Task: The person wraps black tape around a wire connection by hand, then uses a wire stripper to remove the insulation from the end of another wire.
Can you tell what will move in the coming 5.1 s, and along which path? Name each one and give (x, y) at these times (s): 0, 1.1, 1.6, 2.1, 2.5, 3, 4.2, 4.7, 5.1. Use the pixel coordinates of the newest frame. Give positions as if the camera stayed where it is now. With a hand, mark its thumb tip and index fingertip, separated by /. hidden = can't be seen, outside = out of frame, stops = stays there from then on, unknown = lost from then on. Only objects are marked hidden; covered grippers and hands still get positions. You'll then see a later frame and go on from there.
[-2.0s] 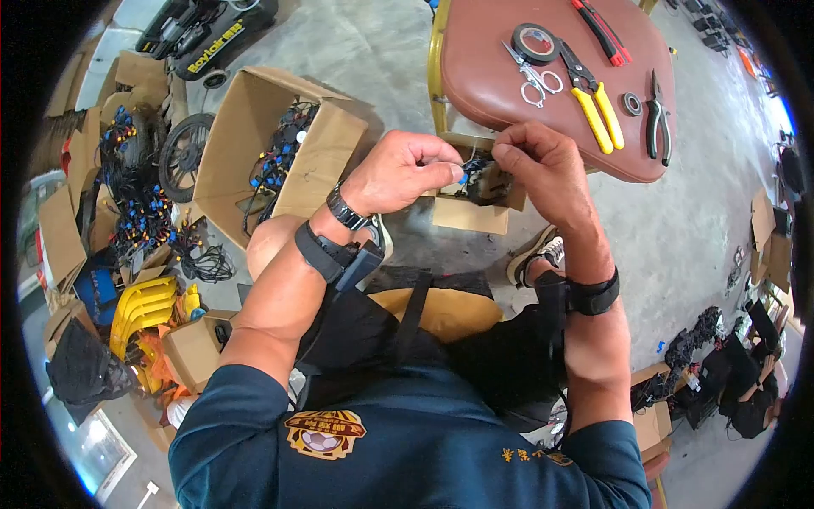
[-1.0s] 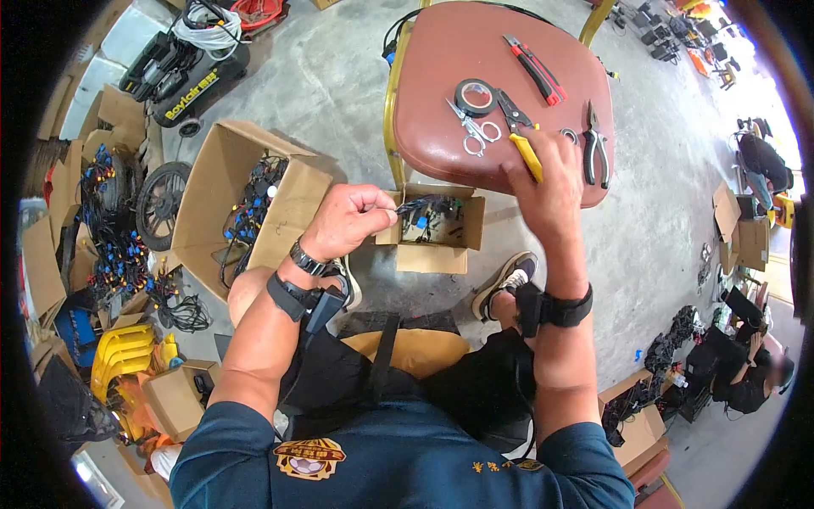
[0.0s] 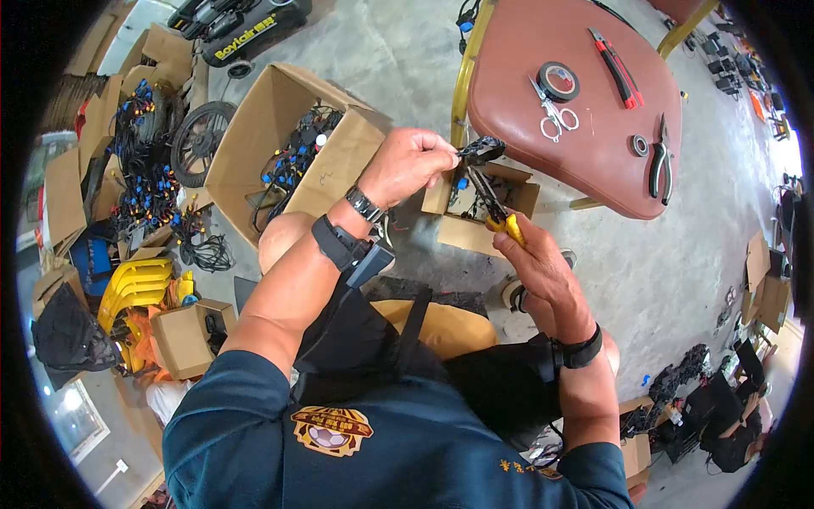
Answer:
black cable with blue connector: (476, 151) (482, 170) (482, 174) (485, 169) (481, 176) (479, 184) (464, 190) (471, 175) (459, 184)
left hand: (453, 159)/(456, 163) (470, 181)/(466, 184) (473, 184)/(467, 187) (473, 189)/(467, 181) (467, 212)/(489, 153) (476, 211)/(487, 180) (471, 176)/(479, 174) (468, 175)/(477, 170) (456, 176)/(469, 164)
right hand: (499, 236)/(498, 219) (493, 225)/(495, 199) (492, 225)/(495, 199) (488, 225)/(496, 194) (479, 247)/(488, 212) (478, 245)/(483, 225) (502, 231)/(502, 221) (503, 228)/(509, 225) (499, 219)/(511, 216)

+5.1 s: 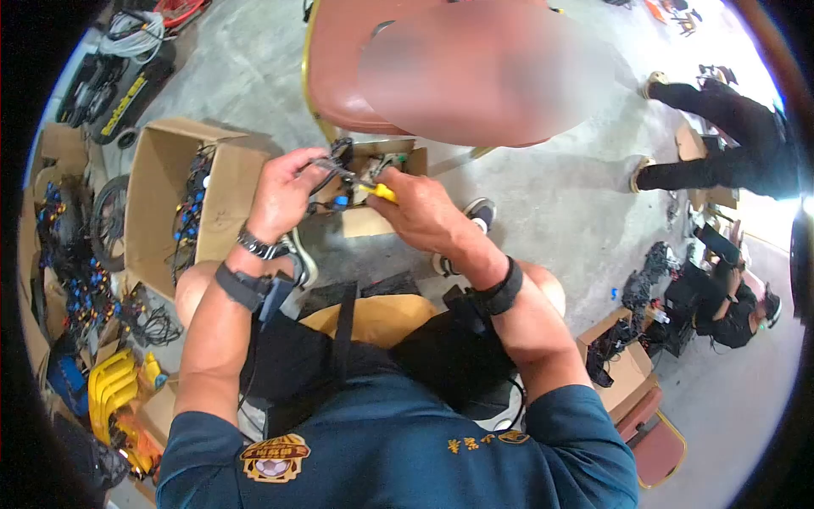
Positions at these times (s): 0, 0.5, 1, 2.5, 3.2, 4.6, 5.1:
yellow-handled wire stripper: (366, 186) (367, 188) (375, 177) (371, 181) (372, 176) (382, 179) (375, 180)
black cable with blue connector: (326, 179) (331, 176) (333, 172) (332, 166) (326, 180) (307, 193) (311, 195)
left hand: (320, 172)/(330, 156) (323, 177)/(338, 167) (328, 157)/(343, 157) (330, 177)/(342, 142) (318, 172)/(334, 146) (326, 164)/(322, 164) (326, 168)/(329, 173)
right hand: (369, 200)/(383, 192) (375, 206)/(376, 186) (368, 199)/(378, 194) (366, 204)/(378, 202) (362, 194)/(367, 200) (386, 195)/(390, 176) (376, 198)/(390, 201)

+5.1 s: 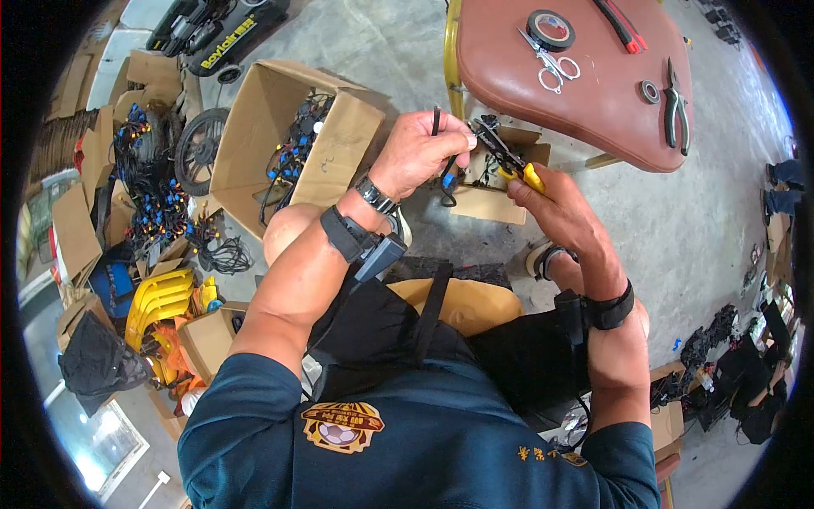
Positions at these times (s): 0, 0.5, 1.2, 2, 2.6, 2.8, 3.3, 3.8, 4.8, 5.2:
yellow-handled wire stripper: (514, 165) (518, 163) (510, 167) (512, 163) (506, 171) (507, 178) (516, 180) (510, 172) (512, 192) (519, 197)
black cable with blue connector: (449, 163) (451, 165) (450, 149) (452, 150) (454, 144) (463, 150) (467, 152) (460, 188) (456, 198) (452, 197)
left hand: (470, 140)/(472, 146) (476, 137)/(474, 151) (482, 150)/(480, 150) (483, 149)/(484, 147) (479, 153)/(476, 157) (483, 160)/(478, 168) (488, 162)/(486, 170) (487, 148)/(491, 161) (491, 165)/(491, 181) (492, 171)/(491, 180)
right hand: (513, 184)/(523, 191) (514, 182)/(523, 188) (508, 186)/(512, 176) (509, 187)/(510, 169) (502, 194)/(509, 180) (502, 193)/(512, 191) (509, 197)/(511, 200) (503, 191)/(505, 166) (504, 211)/(512, 216) (515, 216)/(524, 221)

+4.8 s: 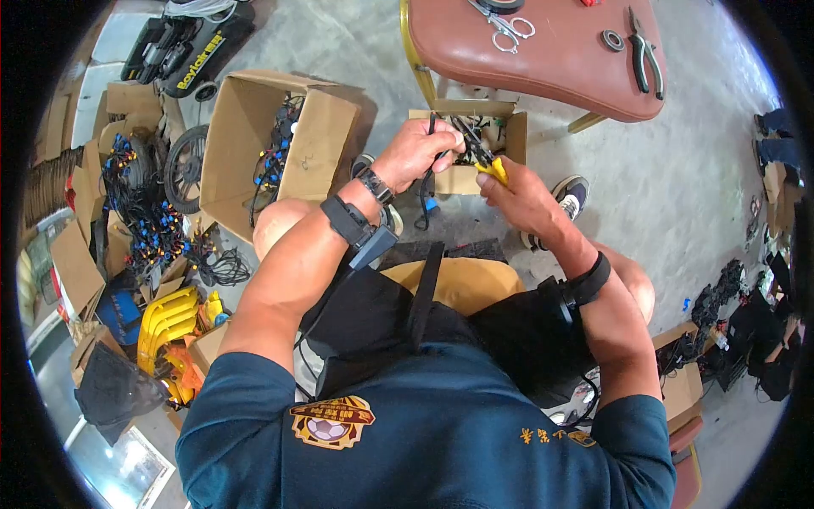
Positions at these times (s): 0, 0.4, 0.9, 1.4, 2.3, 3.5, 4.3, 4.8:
black cable with blue connector: (429, 172) (425, 172) (420, 172) (441, 139) (457, 150) (432, 133) stops
left hand: (459, 134)/(462, 150) (461, 140)/(462, 150) (457, 142)/(457, 149) (464, 152)/(457, 159) (465, 155)/(454, 154) (460, 144)/(456, 153) stops
right hand: (481, 179)/(491, 184) (492, 183)/(503, 188) (495, 184)/(503, 179) (504, 186)/(514, 182) (502, 188)/(511, 181) (494, 171)/(499, 169) stops

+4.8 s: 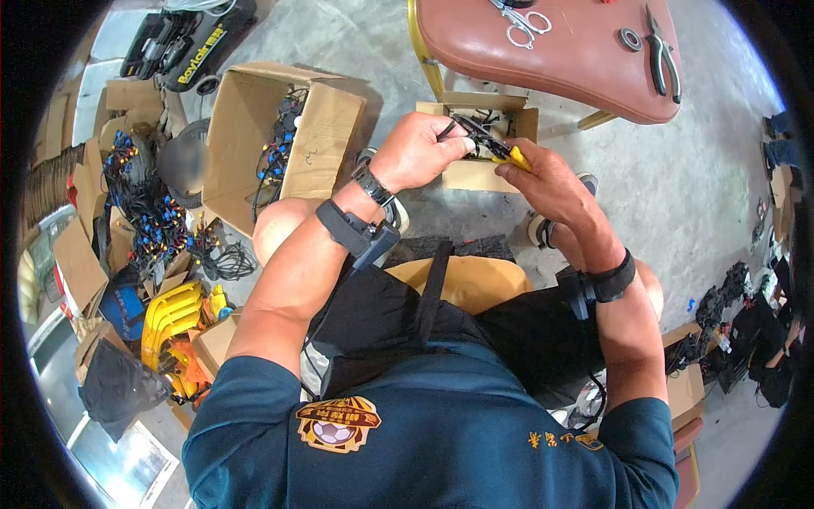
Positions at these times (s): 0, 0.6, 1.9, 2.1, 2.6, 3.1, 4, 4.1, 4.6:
black cable with blue connector: (448, 131) (451, 144) stops
right hand: (505, 169)/(512, 164) (506, 189)/(510, 181) (515, 176)/(499, 145) (509, 176)/(501, 154) (508, 171)/(506, 161) (514, 169)/(511, 160) (514, 174)/(506, 152) (516, 175)/(510, 155) (504, 169)/(509, 162)

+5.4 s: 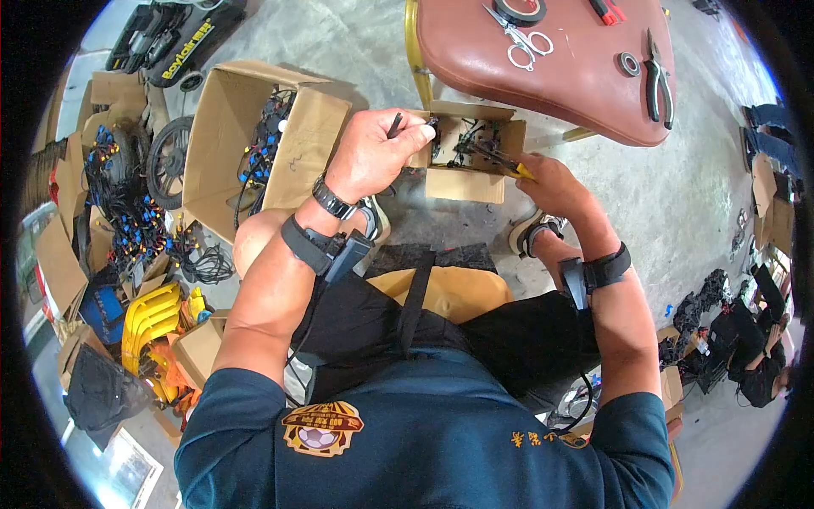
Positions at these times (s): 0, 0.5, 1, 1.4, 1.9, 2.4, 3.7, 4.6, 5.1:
yellow-handled wire stripper: (515, 167) (510, 169) (501, 170) (501, 152) (577, 86) (602, 59) (588, 41) stops
black cable with blue connector: (399, 127) (406, 126) (409, 126) (400, 121) (393, 139) (395, 132) (438, 125) (446, 102) (448, 89)
left hand: (428, 133)/(424, 138) (433, 127)/(429, 136) (438, 130)/(429, 140) (431, 123)/(424, 132) (426, 110)/(432, 103) (429, 106)/(432, 108) (450, 139)/(443, 138) (452, 117)/(449, 107) (448, 105)/(440, 101)
right hand: (518, 181)/(518, 165) (508, 184)/(514, 183) (507, 185)/(509, 191) (508, 171)/(511, 181) (586, 120)/(557, 113) (586, 82)/(597, 65) (467, 130)/(459, 117) (473, 95)/(462, 75) (490, 70)/(478, 45)

